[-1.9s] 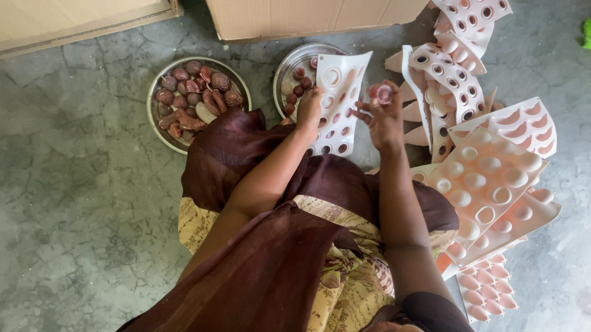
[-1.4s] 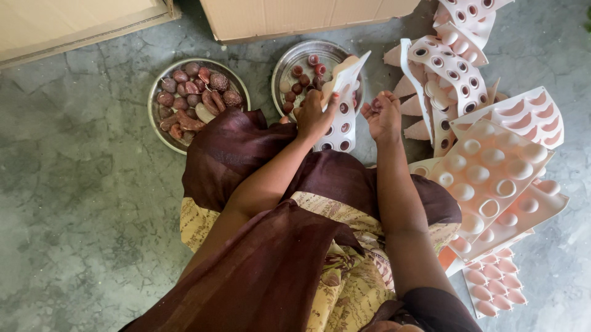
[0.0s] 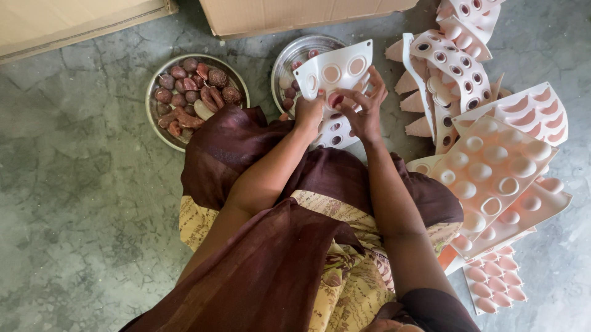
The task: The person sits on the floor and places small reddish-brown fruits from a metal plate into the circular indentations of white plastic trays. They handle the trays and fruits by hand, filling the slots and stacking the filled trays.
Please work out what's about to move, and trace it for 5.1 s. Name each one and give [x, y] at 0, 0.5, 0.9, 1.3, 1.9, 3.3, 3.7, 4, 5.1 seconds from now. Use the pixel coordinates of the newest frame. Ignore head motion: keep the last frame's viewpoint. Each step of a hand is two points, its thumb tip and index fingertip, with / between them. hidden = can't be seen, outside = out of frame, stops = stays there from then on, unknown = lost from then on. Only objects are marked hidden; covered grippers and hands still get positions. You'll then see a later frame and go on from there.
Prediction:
reddish-brown molded cup: [336, 101] [340, 98] [349, 95] [359, 91] [354, 93] [364, 95] [360, 95] [366, 95] [367, 90]
left hand: [327, 93]/[333, 93] [327, 93]/[331, 92] [332, 91]/[335, 90] [331, 92]/[325, 85] [328, 91]/[313, 61] [328, 95]/[315, 68] [335, 101]/[339, 86] [333, 100]/[334, 77] [331, 98]/[331, 77]
right hand: [337, 108]/[340, 93] [343, 106]/[344, 95] [346, 105]/[347, 94] [364, 90]/[358, 90] [362, 92]/[355, 89] [372, 97]/[370, 86] [373, 86]/[356, 85] [379, 89]/[370, 88] [384, 86]/[373, 83]

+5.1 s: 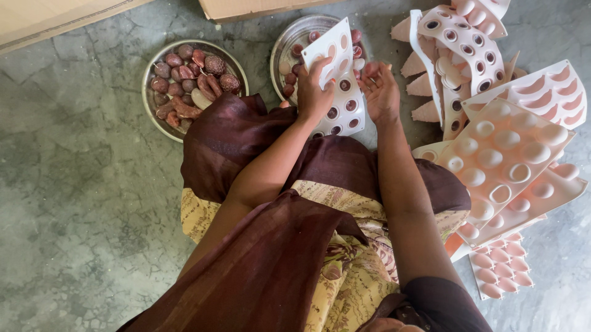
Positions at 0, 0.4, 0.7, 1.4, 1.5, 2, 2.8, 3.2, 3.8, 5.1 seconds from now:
white silicone mold with round cavities: [336, 80] [336, 80] [331, 79] [350, 82] [346, 81] [352, 79] [346, 80] [341, 89] [343, 90] [362, 74]
left hand: [331, 83]/[330, 59] [320, 85]/[328, 59] [322, 75]/[313, 42] [343, 79]/[341, 67] [341, 78]/[339, 71] [338, 76]/[342, 74] [328, 68]/[334, 79] [327, 77]/[329, 85] [330, 75]/[329, 91] [342, 81]/[348, 77]
right hand: [387, 67]/[375, 65] [367, 73]/[362, 70] [327, 109]/[335, 94] [341, 86]/[352, 82] [345, 84]/[356, 81] [363, 73]/[371, 79] [358, 72]/[356, 78] [325, 103]/[328, 75] [390, 71]/[372, 66] [371, 89]/[376, 70]

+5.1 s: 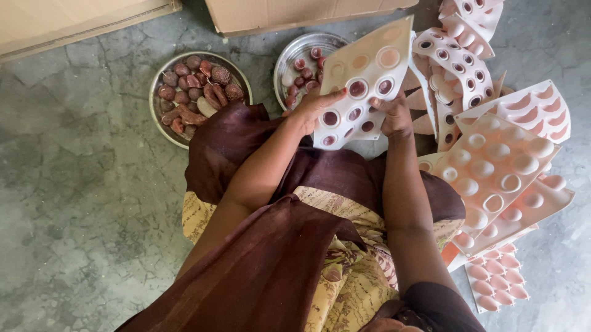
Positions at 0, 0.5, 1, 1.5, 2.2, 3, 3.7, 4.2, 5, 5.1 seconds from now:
white silicone mold with round cavities: [362, 85] [351, 72] [349, 71] [343, 82] [334, 87] [336, 78] [297, 49] [336, 84] [346, 91] [343, 92]
reddish-brown molded cup: [357, 89] [353, 80] [346, 87] [351, 89] [355, 88] [368, 89] [349, 99] hidden hidden hidden
reddish-brown molded cup: hidden hidden hidden hidden hidden hidden [326, 62] [348, 99] [365, 98] [364, 97]
reddish-brown molded cup: [385, 87] [375, 75] [372, 82] [371, 80] hidden hidden [319, 17] [365, 67] [359, 71] [359, 71]
left hand: [344, 90]/[349, 87] [336, 82]/[338, 79] [341, 89]/[343, 82] [340, 88]/[341, 84] [343, 90]/[344, 81] [342, 86]/[341, 77] [296, 53]/[290, 38] [329, 71]/[325, 59] [373, 118]/[367, 87] [372, 116]/[366, 84]
right hand: [371, 99]/[375, 81] [344, 96]/[377, 60] [340, 107]/[356, 80] [343, 106]/[357, 77] [355, 94]/[353, 78] [382, 84]/[374, 78] [362, 86]/[349, 86] [374, 85]/[365, 89] [376, 85]/[374, 93] [377, 85]/[374, 95]

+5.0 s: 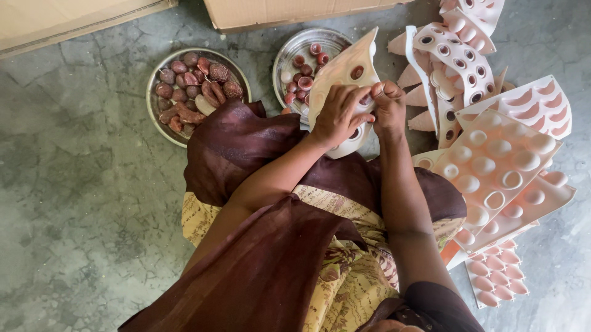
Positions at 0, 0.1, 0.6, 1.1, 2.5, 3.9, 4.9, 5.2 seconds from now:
white silicone mold with round cavities: [344, 92] [342, 93] [346, 101] [336, 93] [349, 88] [345, 91] [361, 97] [358, 96]
reddish-brown molded cup: [364, 99] [363, 98] [360, 95] [307, 73] hidden hidden hidden hidden
reddish-brown molded cup: [357, 72] [357, 72] [364, 73] [351, 89] [354, 89] [298, 74] hidden hidden
reddish-brown molded cup: hidden hidden hidden [319, 117] hidden [321, 118] [339, 102] [339, 97]
left hand: [372, 119]/[366, 88] [372, 118]/[365, 85] [365, 105]/[363, 83] [313, 75]/[309, 68] [361, 103]/[355, 75] [307, 68]/[300, 63] [340, 99]/[339, 98] [332, 92]/[336, 95]
right hand: [375, 86]/[372, 94] [376, 85]/[373, 95] [378, 88]/[370, 96] [353, 92]/[353, 104] [366, 90]/[362, 94] [371, 90]/[368, 92] [394, 86]/[391, 82] [360, 94]/[370, 82]

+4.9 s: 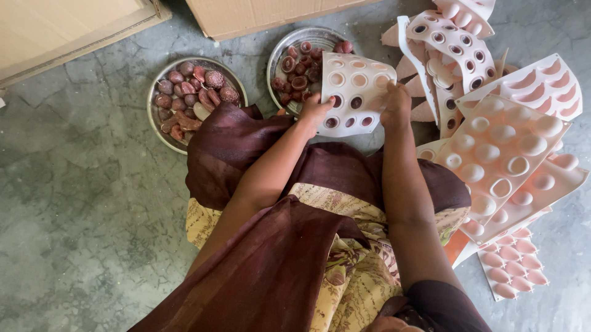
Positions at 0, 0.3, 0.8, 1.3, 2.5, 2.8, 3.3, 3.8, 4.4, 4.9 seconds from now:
white silicone mold with round cavities: [357, 94] [354, 92] [343, 91] [336, 90] [334, 86] [325, 75] [347, 78] [350, 71] [352, 74] [347, 65]
reddish-brown molded cup: [335, 101] [335, 96] [335, 95] [335, 92] [368, 80] [376, 83] [344, 94] [324, 93] hidden hidden
reddish-brown molded cup: hidden hidden hidden hidden hidden hidden hidden hidden [339, 106] [330, 93]
left hand: [336, 97]/[335, 96] [328, 91]/[332, 93] [327, 87]/[331, 89] [323, 81]/[326, 84] [328, 80]/[327, 82] [320, 88]/[312, 88] [343, 118]/[341, 104] [343, 122]/[337, 108] [337, 103]/[333, 94] [321, 80]/[325, 85]
right hand: [390, 80]/[387, 77] [355, 91]/[365, 78] [343, 98]/[347, 86] [345, 91]/[343, 81] [366, 79]/[369, 76] [379, 82]/[380, 74] [354, 84]/[343, 80] [337, 92]/[329, 85] [380, 75]/[377, 75] [331, 113]/[339, 84]

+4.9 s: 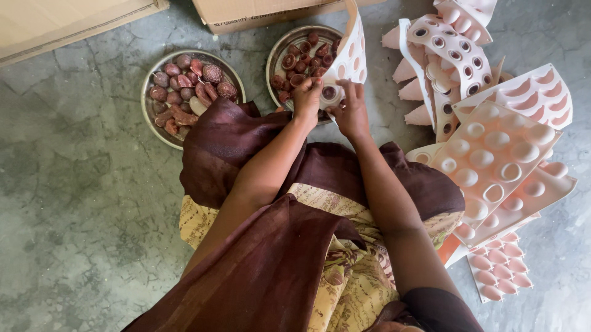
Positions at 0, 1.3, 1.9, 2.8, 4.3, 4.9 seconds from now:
white silicone mold with round cavities: [347, 65] [355, 60] [355, 61] [348, 69] [340, 81] [339, 80]
reddish-brown molded cup: [329, 92] [349, 79] [335, 77] [337, 81] [335, 93] hidden
left hand: [321, 79]/[324, 84] [338, 77]/[341, 75] [323, 74]/[330, 83] [322, 70]/[331, 74] [320, 76]/[331, 80] [301, 66]/[307, 68]
right hand: [329, 112]/[339, 84] [337, 93]/[360, 67] [345, 86]/[343, 81] [339, 89]/[352, 74] [344, 89]/[344, 92] [339, 134]/[349, 134]

